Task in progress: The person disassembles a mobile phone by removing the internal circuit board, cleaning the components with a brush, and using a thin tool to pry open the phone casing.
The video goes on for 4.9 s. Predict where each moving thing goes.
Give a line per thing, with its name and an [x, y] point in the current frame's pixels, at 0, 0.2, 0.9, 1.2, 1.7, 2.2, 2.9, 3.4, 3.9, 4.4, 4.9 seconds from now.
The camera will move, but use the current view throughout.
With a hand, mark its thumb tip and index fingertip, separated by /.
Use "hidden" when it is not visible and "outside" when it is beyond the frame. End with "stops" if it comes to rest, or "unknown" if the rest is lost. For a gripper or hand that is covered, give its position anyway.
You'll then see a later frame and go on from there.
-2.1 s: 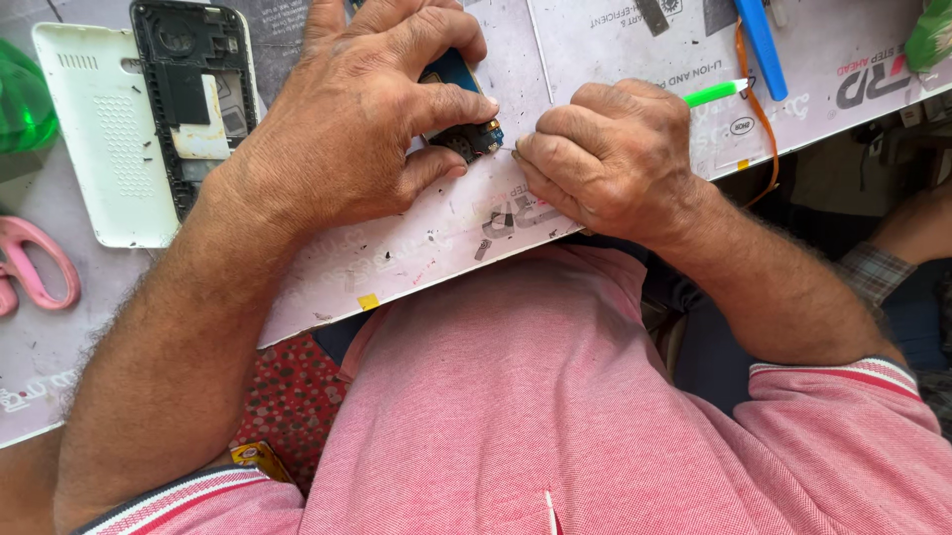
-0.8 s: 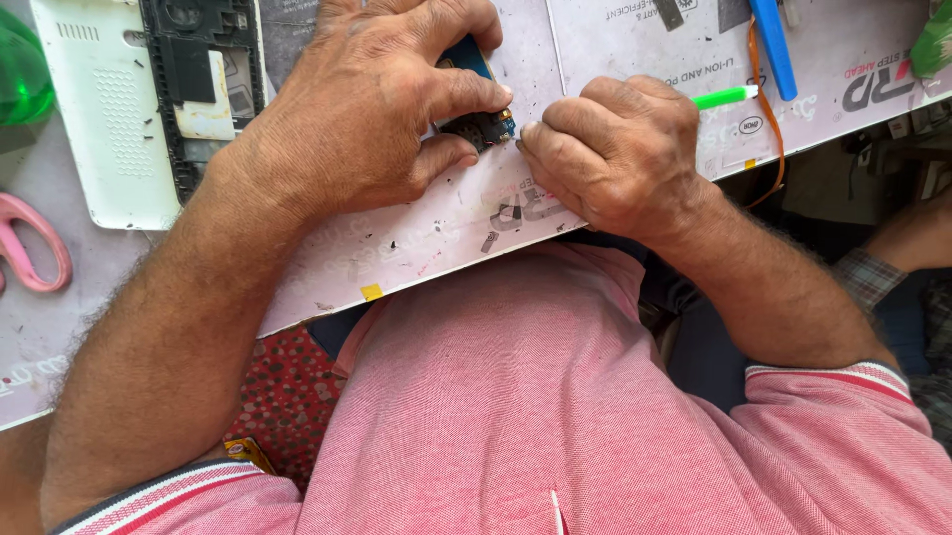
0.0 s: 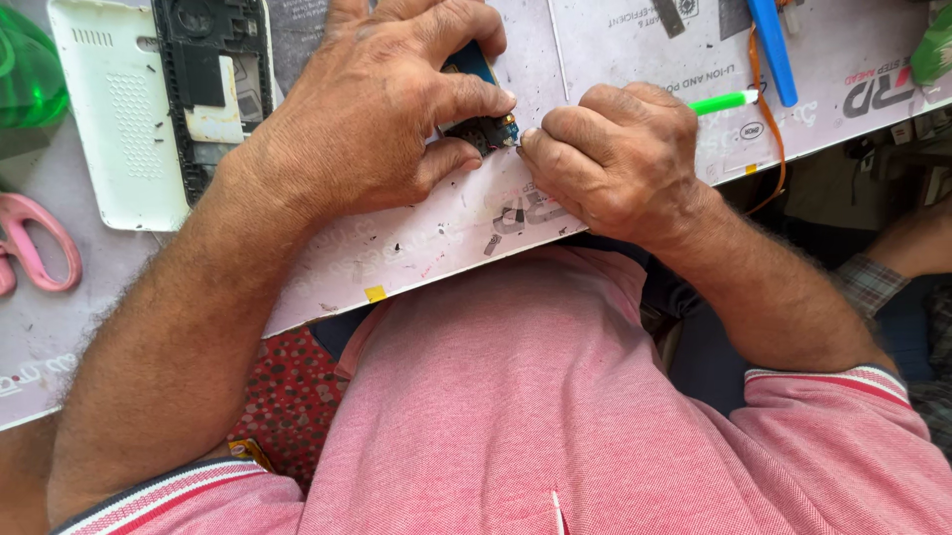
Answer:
blue phone circuit board: [467, 64] [464, 64] [467, 64] [469, 64] [463, 60] [478, 86] [475, 85] [479, 99] [469, 79] [456, 56] [452, 61]
green utility knife: [704, 106] [707, 108] [704, 107] [700, 106] [702, 109] [702, 102] [702, 100] [725, 101] [723, 105] [615, 27] [624, 22]
blue toothbrush: [768, 27] [768, 27] [768, 27] [768, 27] [768, 27] [768, 27] [768, 27] [768, 27] [768, 27] [768, 27] outside
left hand: [473, 171]/[505, 113] [473, 171]/[504, 114] [477, 172]/[507, 116] [476, 172]/[505, 116] [469, 167]/[513, 95] [469, 156]/[511, 6] [471, 158]/[508, 4] [477, 159]/[505, 56] [428, 106]/[485, 61] [423, 103]/[507, 71] [423, 103]/[501, 69]
right hand: [527, 154]/[530, 137] [537, 145]/[533, 127] [522, 155]/[537, 140] [518, 167]/[538, 154] [521, 153]/[537, 138] [527, 146]/[532, 141] [525, 150]/[534, 140] [545, 114]/[557, 109] [571, 83]/[572, 78] [586, 65]/[597, 52] outside

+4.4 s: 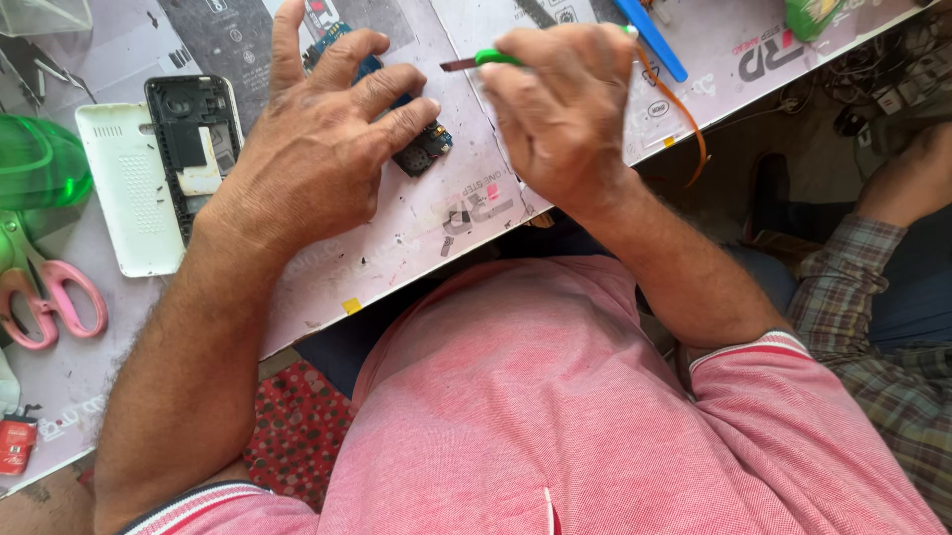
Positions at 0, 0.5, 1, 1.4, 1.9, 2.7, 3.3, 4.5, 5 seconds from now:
blue phone circuit board: [390, 101] [388, 105] [383, 112] [395, 139] [385, 138] [424, 190] [425, 160] [419, 164] [425, 182]
green utility knife: [513, 56] [526, 52] [526, 52] [526, 52] [526, 52] [526, 52] [526, 52] [522, 14] [570, 105]
blue toothbrush: [640, 21] [621, 4] [619, 15] [510, 123] [531, 95] [536, 157] [539, 116] [570, 66] [570, 66]
left hand: [371, 141]/[432, 105] [371, 141]/[429, 105] [369, 140]/[424, 99] [366, 128]/[406, 114] [378, 145]/[383, 115] [455, 202]/[447, 167] [403, 139]/[409, 138] [419, 177]/[405, 156] [422, 203]/[416, 180]
right hand: [485, 87]/[489, 76] [626, 12]/[651, 2] [608, 9]/[625, 12] [516, 128]/[533, 109] [532, 116]/[549, 84] [539, 164]/[546, 138] [557, 127]/[558, 110] [519, 39]/[531, 24] [568, 103]/[575, 78]

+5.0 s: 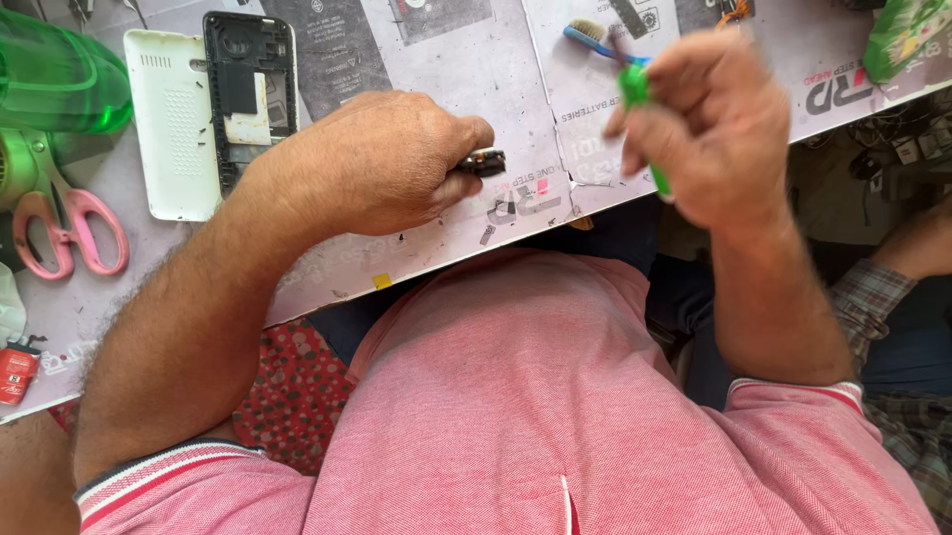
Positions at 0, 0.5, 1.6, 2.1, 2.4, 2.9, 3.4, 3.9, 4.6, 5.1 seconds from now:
blue phone circuit board: [473, 163] [477, 170] [479, 178] [477, 178] [474, 177] [474, 178] [467, 180] [462, 184] [459, 202] [463, 201]
green utility knife: [640, 104] [612, 180] [672, 193] [663, 152] [674, 127] [680, 116] [697, 110] [530, 87] [522, 90] [522, 90]
left hand: [467, 185]/[462, 160] [486, 203]/[481, 196] [494, 206]/[483, 205] [491, 208]/[484, 205] [489, 207]/[491, 204] [493, 206]/[490, 206] [494, 207]/[491, 207] [483, 214]/[497, 185] [488, 210]/[508, 172] [498, 212]/[513, 168]
right hand: [640, 102]/[651, 76] [591, 203]/[606, 134] [590, 185]/[587, 159] [559, 153]/[559, 140] [583, 140]/[579, 117] [583, 137]/[588, 109] [601, 117]/[614, 86] [526, 124]/[568, 125] [479, 200]/[485, 183] [478, 201]/[487, 182]

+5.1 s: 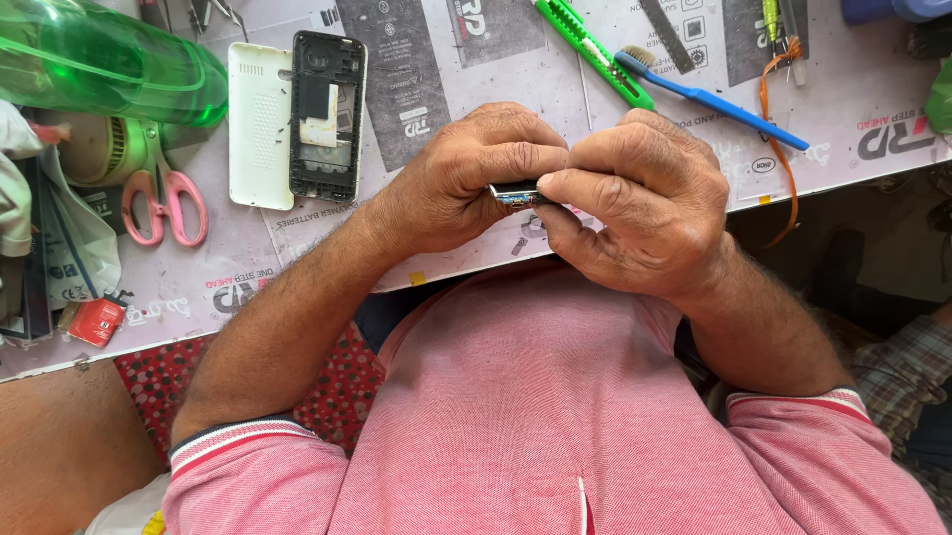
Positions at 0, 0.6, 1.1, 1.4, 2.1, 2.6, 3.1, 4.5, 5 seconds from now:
blue phone circuit board: [519, 192] [462, 310] [409, 392] [401, 381] [395, 389] [459, 319] [465, 306] [476, 309] [473, 311]
green utility knife: [595, 55] [595, 55] [595, 55] [595, 55] [595, 55] [557, 83] hidden [577, 279] [558, 286]
left hand: [550, 206]/[571, 165] [469, 303]/[477, 271] [425, 392]/[422, 359] [418, 384]/[416, 351] [423, 383]/[430, 337] [480, 336]/[501, 314] [488, 325]/[500, 297] stops
right hand: [533, 193]/[547, 176] [471, 304]/[467, 287] [416, 389]/[402, 376] [407, 384]/[392, 371] [400, 398]/[389, 375] [581, 90]/[593, 75] unknown

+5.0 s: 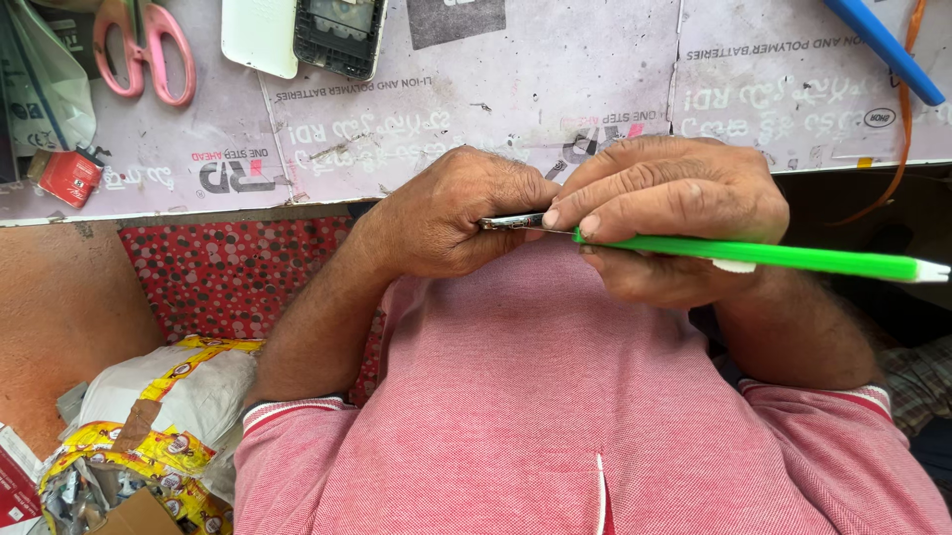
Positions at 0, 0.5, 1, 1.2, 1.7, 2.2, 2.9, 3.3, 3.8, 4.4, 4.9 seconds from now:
green utility knife: [744, 253] [717, 263] [693, 277] [696, 287] [708, 308] [684, 274] [690, 261] [684, 258] [677, 266] [669, 275] [667, 274]
left hand: [537, 235]/[565, 213] [532, 240]/[563, 212] [524, 238]/[561, 213] [524, 237]/[563, 211] [526, 235]/[566, 203] [525, 239]/[551, 219] [522, 237]/[554, 211] [520, 253]/[552, 204] [547, 255]/[563, 211] [550, 254]/[553, 221] [550, 245]/[548, 222]
right hand: [584, 235]/[595, 221] [571, 250]/[586, 228] [554, 271]/[571, 231] [553, 274]/[568, 240] [556, 270]/[572, 241] [554, 269]/[569, 229] [558, 233]/[580, 213] [552, 235]/[573, 209] [544, 238]/[563, 215] [539, 252]/[561, 225] [533, 232]/[553, 219]

